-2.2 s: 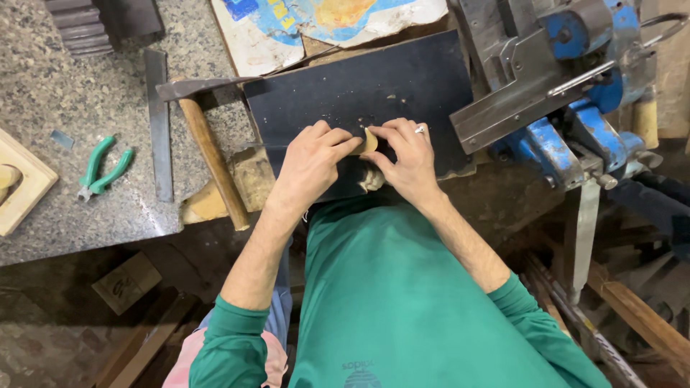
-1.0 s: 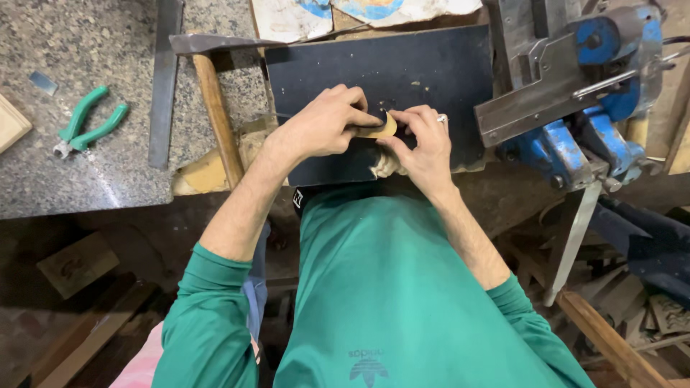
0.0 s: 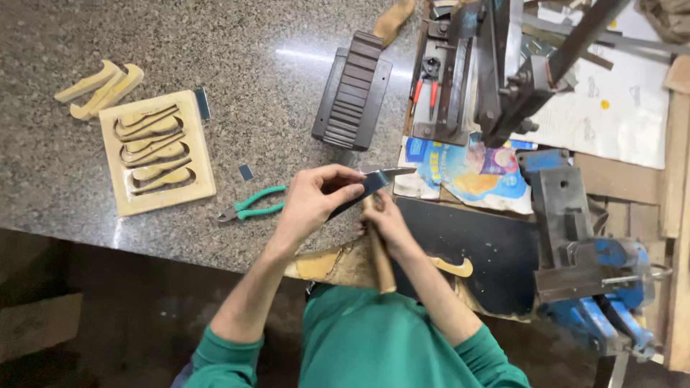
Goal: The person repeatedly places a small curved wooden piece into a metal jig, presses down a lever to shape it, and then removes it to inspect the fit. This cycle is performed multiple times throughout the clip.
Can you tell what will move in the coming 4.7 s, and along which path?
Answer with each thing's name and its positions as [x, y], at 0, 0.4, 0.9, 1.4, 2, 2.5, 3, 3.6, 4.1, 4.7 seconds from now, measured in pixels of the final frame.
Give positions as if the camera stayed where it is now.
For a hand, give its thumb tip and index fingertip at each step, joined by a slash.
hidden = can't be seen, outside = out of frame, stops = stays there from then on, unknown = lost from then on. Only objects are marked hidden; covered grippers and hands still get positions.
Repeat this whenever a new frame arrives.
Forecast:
blue steel strip with curved tip: [347, 198] [368, 153] [478, 79] [474, 73] [466, 78] [466, 79] [462, 77] [413, 164] [482, 249] [437, 230]
wooden-handled hammer: [377, 232] [456, 259] [610, 253] [621, 133] [609, 135] [592, 134] [605, 129] [505, 298] [508, 281] [508, 281]
small curved wooden piece: [450, 267] [450, 267] [450, 267] [450, 267] [450, 267] [450, 267] [450, 267] [450, 267] [474, 261] [470, 261]
left hand: [358, 189]/[360, 177] [387, 142]/[392, 138] [525, 67]/[523, 62] [523, 68]/[523, 65] [517, 70]/[519, 67] [517, 68]/[519, 63] [513, 65]/[516, 58] [426, 140]/[428, 126] [468, 251]/[486, 244] [460, 257]/[476, 253]
right hand: [362, 207]/[368, 183] [442, 250]/[448, 214] [592, 233]/[614, 204] [605, 142]/[624, 80] [593, 131]/[606, 70] [579, 131]/[587, 67] [586, 122]/[600, 63] [502, 278]/[513, 248] [473, 271]/[488, 252] [469, 270]/[484, 251]

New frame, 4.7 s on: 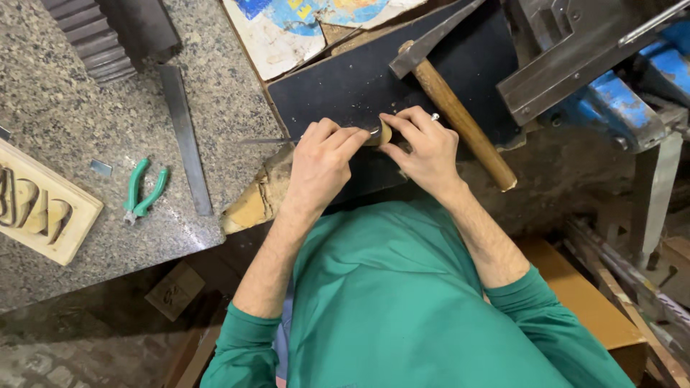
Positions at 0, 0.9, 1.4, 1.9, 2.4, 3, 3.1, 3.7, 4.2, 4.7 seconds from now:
blue steel strip with curved tip: [293, 139] [364, 126] [295, 139] [296, 142] [381, 91] outside outside outside stops
small curved wooden piece: [375, 138] [368, 135] [367, 136] [366, 139] [356, 140] stops
long steel lever of the bending jig: [660, 196] [660, 196] [660, 196] [660, 196] [660, 196] [628, 208] [626, 207] [607, 204] [606, 202] [612, 194]
left hand: [348, 149]/[364, 133] [351, 147]/[365, 128] [344, 145]/[363, 126] [347, 147]/[365, 130] [376, 117]/[413, 98] outside outside outside outside outside
right hand: [381, 148]/[384, 116] [377, 142]/[380, 114] [377, 142]/[382, 115] [378, 146]/[381, 119] [548, 174]/[582, 169] [656, 264]/[666, 260] [661, 266]/[671, 266] [629, 244]/[644, 244] [625, 247]/[645, 238] [638, 242]/[661, 234]

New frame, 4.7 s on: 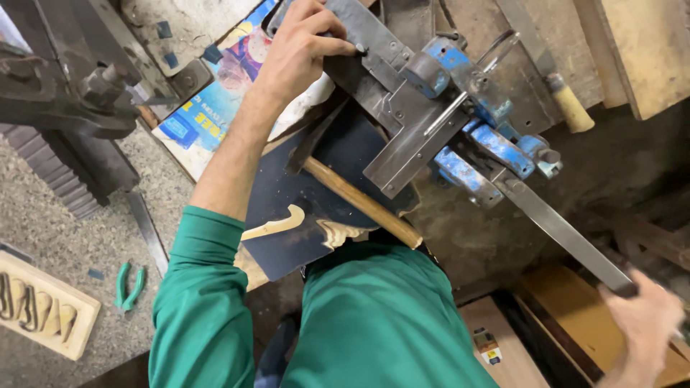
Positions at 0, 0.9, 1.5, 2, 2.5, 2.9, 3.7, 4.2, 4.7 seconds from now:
blue steel strip with curved tip: [318, 34] [292, 42] [160, 241] [182, 305] [204, 245] [207, 244] [211, 242] [211, 244] [199, 255]
small curved wooden piece: [274, 226] [274, 226] [274, 226] [274, 226] [287, 229] [282, 230] [276, 232] [274, 236] [254, 231]
long steel lever of the bending jig: [564, 231] [565, 221] [505, 270] stops
left hand: [318, 53]/[348, 49] [337, 63]/[358, 44] [237, 247]/[235, 242] [206, 307]/[206, 306] [243, 250]/[245, 236] [244, 246]/[254, 231] [247, 247]/[260, 229] [247, 248]/[263, 231] [233, 251]/[239, 236]
right hand: [597, 281]/[621, 269] [589, 278]/[602, 274] [382, 268]/[394, 235] [262, 290]/[249, 258] [282, 240]/[274, 218] [279, 239]/[274, 217] [277, 239]/[273, 219] [280, 242]/[275, 220] [271, 258]/[265, 231]

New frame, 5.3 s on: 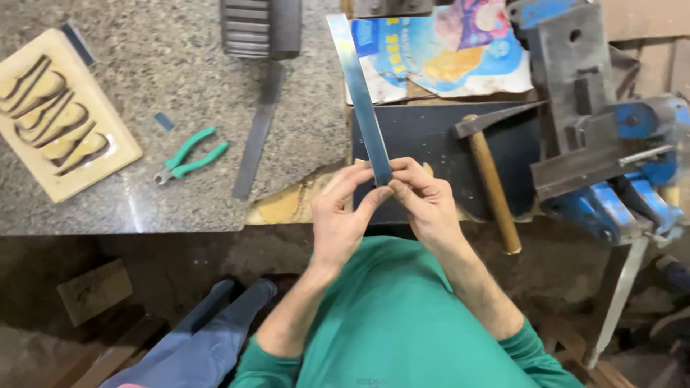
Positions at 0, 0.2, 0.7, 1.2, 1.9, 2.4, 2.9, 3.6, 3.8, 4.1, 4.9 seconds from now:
blue steel strip with curved tip: [360, 102] [335, 66] [273, 16] [264, 23] [262, 20] [259, 14] [259, 12] [258, 14] [275, 32] [388, 98] [374, 171]
wooden-handled hammer: [491, 181] [491, 181] [509, 168] [337, 142] [314, 135] [305, 120] [316, 109] [458, 136] [498, 154] [494, 186] [494, 186]
left hand: [388, 189]/[381, 168] [325, 155]/[323, 142] [277, 80]/[264, 77] [264, 68]/[248, 63] [262, 63]/[245, 60] [259, 62]/[244, 57] [261, 63]/[243, 59] [262, 83]/[248, 66] [277, 124]/[261, 101] [368, 188]/[357, 167] [405, 192]/[420, 181]
right hand: [391, 181]/[379, 174] [399, 158]/[401, 138] [486, 191]/[502, 185] [304, 169]/[323, 131] [284, 159]/[290, 122] [282, 154]/[287, 115] [289, 148]/[306, 108] [442, 161]/[461, 134] [484, 169]/[502, 145] [381, 190]/[382, 169] [428, 212]/[448, 176]

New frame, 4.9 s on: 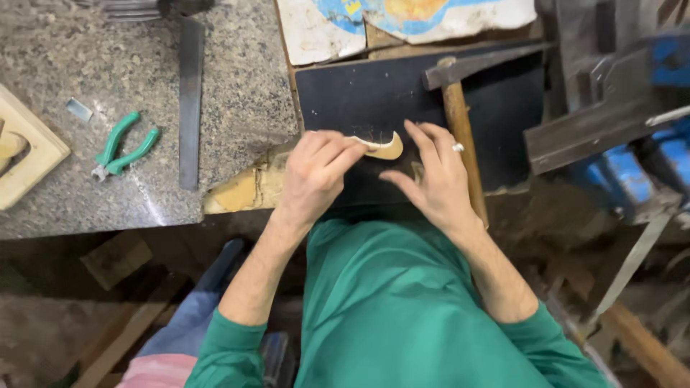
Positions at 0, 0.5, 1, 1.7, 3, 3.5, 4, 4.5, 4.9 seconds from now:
blue steel strip with curved tip: [302, 140] [303, 121] [304, 119] [299, 134] [308, 125] [311, 144] [385, 199] [612, 323] [607, 302]
wooden-handled hammer: [460, 131] [460, 131] [460, 131] [460, 131] [460, 131] [460, 131] [512, 238] [594, 367] [625, 358]
small curved wooden piece: [372, 149] [377, 144] [380, 144] [378, 145] [375, 141] [354, 168] stops
left hand: [346, 160]/[360, 146] [354, 148]/[371, 132] [355, 146]/[376, 134] [355, 145]/[376, 136] [353, 140]/[374, 129] [326, 153]/[332, 124] [427, 174]/[429, 151] [654, 317]/[645, 299] [647, 292]/[626, 279]
right hand: [385, 177]/[404, 132] [380, 158]/[391, 126] [379, 155]/[393, 126] [379, 154]/[392, 126] [378, 153]/[394, 123] [412, 169]/[442, 144] [492, 249]/[526, 210] [593, 361]/[620, 351] [624, 357]/[666, 352]

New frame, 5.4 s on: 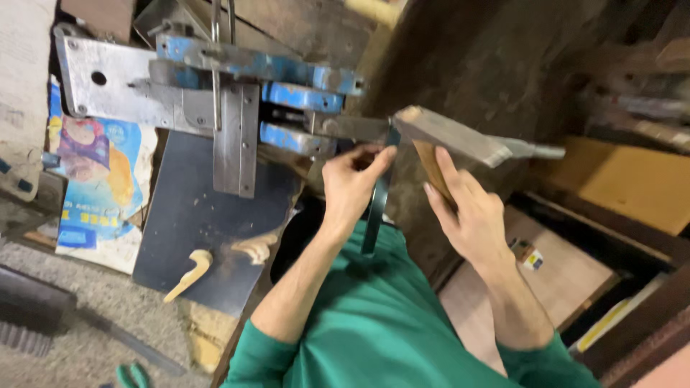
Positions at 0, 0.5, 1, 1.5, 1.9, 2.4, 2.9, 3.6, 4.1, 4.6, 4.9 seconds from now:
blue steel strip with curved tip: [381, 189] [380, 187] [374, 196] [244, 237] [111, 343] [155, 291] [164, 286] [150, 322] [154, 316] [144, 312] [102, 282]
wooden-handled hammer: [439, 178] [464, 184] [426, 178] [369, 215] [242, 236] [247, 221] stops
small curved wooden piece: [190, 277] [190, 277] [190, 277] [190, 277] [190, 277] [193, 273] [204, 266] [208, 260] [212, 257] [218, 256] [218, 256]
left hand: [393, 151]/[389, 151] [387, 152]/[383, 153] [385, 147]/[379, 148] [233, 219]/[234, 205] [123, 345]/[104, 342] [161, 305]/[151, 294] [167, 304]/[160, 292] [169, 300]/[163, 288] [172, 299]/[170, 280] [160, 295]/[156, 281] [123, 290]/[110, 276]
right hand: [430, 190]/[444, 152] [439, 190]/[461, 158] [419, 186]/[433, 149] [341, 244]/[330, 202] [203, 273]/[187, 241] [195, 281]/[179, 264] [197, 275]/[180, 260] [194, 278]/[174, 264] [194, 277]/[175, 263] [191, 286]/[174, 268] [343, 187]/[349, 157]

